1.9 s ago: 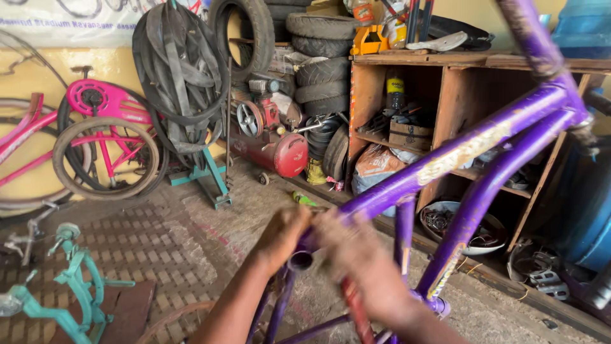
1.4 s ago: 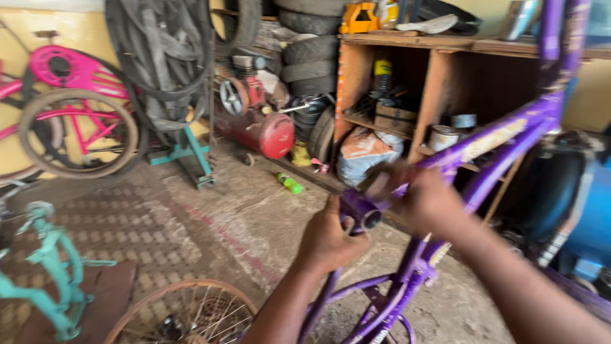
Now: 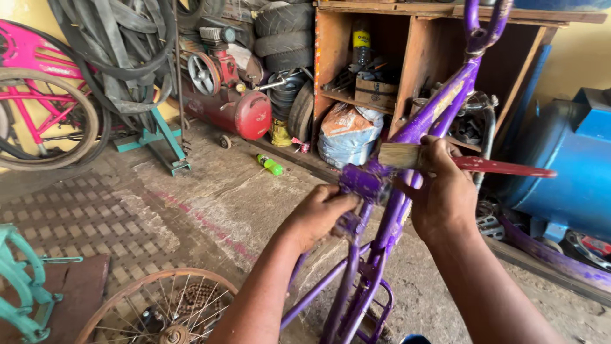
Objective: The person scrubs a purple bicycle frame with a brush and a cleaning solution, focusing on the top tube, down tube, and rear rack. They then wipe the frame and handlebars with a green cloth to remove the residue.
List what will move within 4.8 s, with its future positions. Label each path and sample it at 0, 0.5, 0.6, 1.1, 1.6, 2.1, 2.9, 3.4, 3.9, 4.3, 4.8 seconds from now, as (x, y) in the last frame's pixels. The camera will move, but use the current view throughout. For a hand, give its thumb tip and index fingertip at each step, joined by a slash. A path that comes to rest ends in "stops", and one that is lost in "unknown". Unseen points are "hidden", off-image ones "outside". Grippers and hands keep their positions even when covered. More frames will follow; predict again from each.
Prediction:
purple bicycle frame: (399, 191) (398, 188) (397, 189) (396, 213) (378, 217) (383, 211) (387, 193) (384, 195) (383, 207) (385, 214) (386, 209)
red-handled paintbrush: (458, 162) (442, 163) (442, 163) (409, 172) (354, 182) (389, 187) (402, 273) (373, 272) outside outside outside
left hand: (355, 197)/(354, 207) (354, 220)/(351, 228) (357, 224)/(351, 231) (377, 246)/(362, 218) (380, 238)/(361, 211) (383, 233)/(358, 217) (329, 223)/(326, 232) (325, 222)/(322, 234) (322, 225)/(316, 234) (319, 233)/(315, 245) (289, 244)/(288, 251)
right hand: (437, 143)/(422, 143) (433, 138)/(411, 137) (430, 140)/(409, 139) (357, 187)/(358, 180) (338, 203)/(350, 205) (361, 197)/(360, 198) (382, 250)/(377, 231) (360, 272)/(357, 263) (424, 335)/(427, 329) (380, 281)/(375, 281) (342, 294)/(340, 308)

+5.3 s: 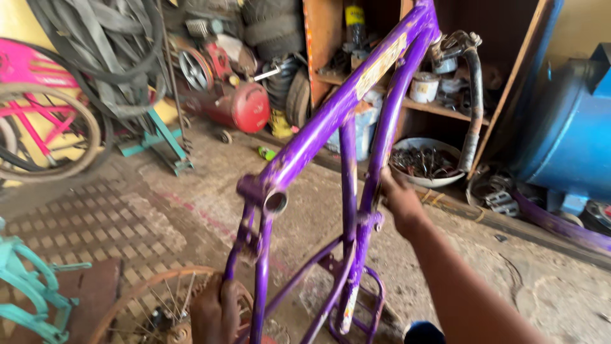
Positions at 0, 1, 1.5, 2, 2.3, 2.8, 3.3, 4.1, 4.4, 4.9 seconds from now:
purple bicycle frame: (349, 177) (279, 133) (429, 206) (457, 254) (462, 258) (457, 280) (477, 285) (482, 289) (497, 276) (483, 279)
red-handled paintbrush: outside outside outside outside outside outside outside (538, 297) (535, 317) (490, 330)
left hand: (228, 282)/(233, 286) (108, 152)/(147, 155) (233, 120)/(246, 107) (344, 199)/(335, 224) (360, 166)/(325, 154) (343, 169)/(340, 176) (346, 184)/(322, 182) (417, 244)/(405, 243) (466, 261)/(452, 240) (450, 273)/(435, 256)
right hand: (380, 174)/(385, 176) (340, 92)/(367, 76) (453, 161)/(468, 138) (476, 224)/(479, 217) (481, 231)/(478, 224) (469, 262)/(470, 249) outside (568, 270)/(550, 285) (561, 309)/(543, 309) (487, 335)/(485, 334)

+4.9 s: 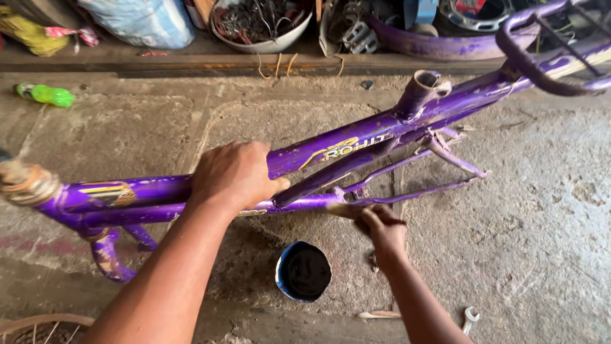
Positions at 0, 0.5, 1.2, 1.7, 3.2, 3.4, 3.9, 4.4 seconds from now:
purple bicycle frame: (329, 174) (329, 176) (330, 176) (339, 168) (334, 178) (337, 176) (330, 178) (364, 148)
red-handled paintbrush: (363, 213) (352, 190) (372, 192) (448, 173) (368, 199) (302, 239) (323, 272) (560, 119)
left hand: (286, 188)/(264, 170) (285, 185)/(262, 168) (281, 181)/(264, 168) (285, 175)/(269, 163) (256, 191)/(228, 168) (240, 197)/(207, 174) (232, 205)/(195, 170) (458, 65)/(438, 61)
right hand: (364, 214)/(363, 213) (354, 178)/(352, 190) (373, 186)/(368, 188) (437, 173)/(436, 172) (350, 199)/(346, 186) (307, 243)/(299, 235) (320, 274)/(317, 268) (530, 118)/(531, 94)

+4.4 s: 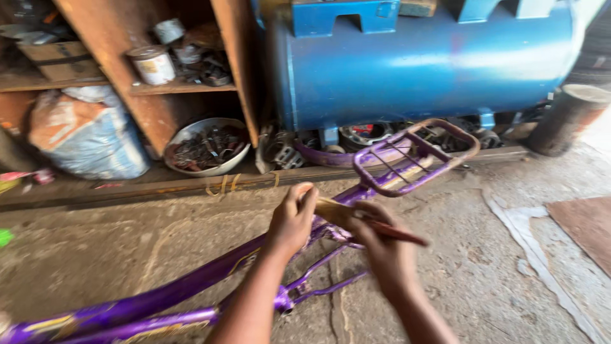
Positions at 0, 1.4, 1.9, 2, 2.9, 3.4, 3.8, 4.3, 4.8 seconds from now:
purple bicycle frame: (267, 253) (241, 269) (243, 266) (247, 268) (248, 261) (246, 262) (245, 262) (246, 262) (247, 266)
red-handled paintbrush: (363, 222) (386, 161) (340, 157) (332, 165) (368, 160) (362, 140) (350, 142) (388, 136) (418, 132)
left hand: (315, 190)/(307, 185) (261, 231)/(244, 231) (265, 231)/(247, 230) (266, 231)/(246, 229) (264, 230)/(247, 228) (263, 230)/(245, 228) (262, 231)/(245, 231) (259, 233)/(244, 230) (255, 234)/(241, 235)
right hand: (358, 220)/(359, 203) (382, 154)/(383, 156) (334, 168)/(342, 170) (320, 175)/(329, 177) (359, 170)/(367, 169) (340, 155)/(348, 157) (333, 152)/(336, 161) (377, 141)/(383, 140) (402, 148)/(414, 143)

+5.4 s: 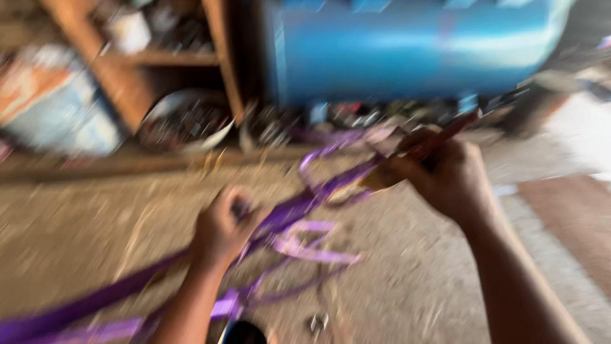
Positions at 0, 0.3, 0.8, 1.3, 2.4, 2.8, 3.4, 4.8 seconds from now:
purple bicycle frame: (243, 241) (176, 286) (181, 274) (237, 248) (237, 244) (222, 255) (218, 265) (223, 265)
red-handled paintbrush: (420, 153) (246, 325) (293, 288) (502, 174) (435, 142) (431, 208) (337, 226) (339, 236)
left hand: (269, 207)/(246, 199) (262, 209)/(240, 204) (267, 206)/(244, 201) (261, 212)/(242, 210) (260, 211)/(242, 216) (261, 210)/(243, 220) (260, 209)/(244, 226) (261, 208)/(242, 227)
right hand: (391, 161)/(397, 154) (237, 340)/(232, 337) (311, 264)/(303, 272) (508, 179)/(514, 178) (436, 143)/(435, 140) (432, 212)/(430, 201) (327, 227)/(325, 222) (328, 238)/(329, 232)

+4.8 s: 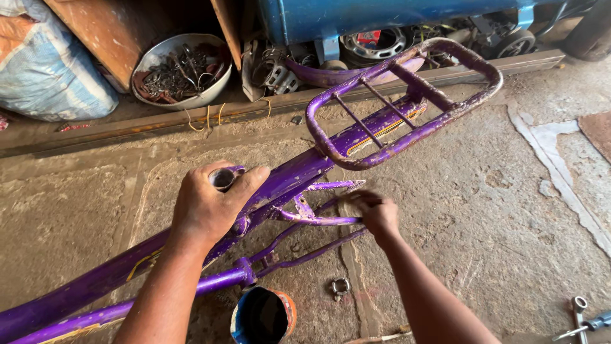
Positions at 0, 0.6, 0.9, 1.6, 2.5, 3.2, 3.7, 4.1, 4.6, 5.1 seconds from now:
purple bicycle frame: (221, 244) (210, 245) (213, 242) (214, 245) (217, 243) (223, 243) (227, 237) (226, 241) (232, 239) (186, 261)
red-handled paintbrush: (363, 200) (344, 242) (323, 243) (298, 255) (367, 256) (363, 246) (400, 227) (406, 231) (381, 186) (318, 258)
left hand: (262, 175)/(243, 198) (263, 170)/(247, 193) (265, 169)/(248, 190) (264, 169)/(246, 193) (265, 167)/(244, 190) (265, 168)/(241, 189) (264, 167)/(243, 187) (263, 170)/(240, 189) (270, 169)/(246, 191) (186, 256)/(148, 232)
right hand: (351, 202)/(351, 195) (339, 250)/(335, 237) (312, 236)/(307, 234) (305, 247)/(298, 245) (364, 248)/(352, 241) (369, 254)/(362, 241) (397, 240)/(395, 229) (408, 233)/(409, 226) (380, 184)/(384, 175) (320, 262)/(318, 254)

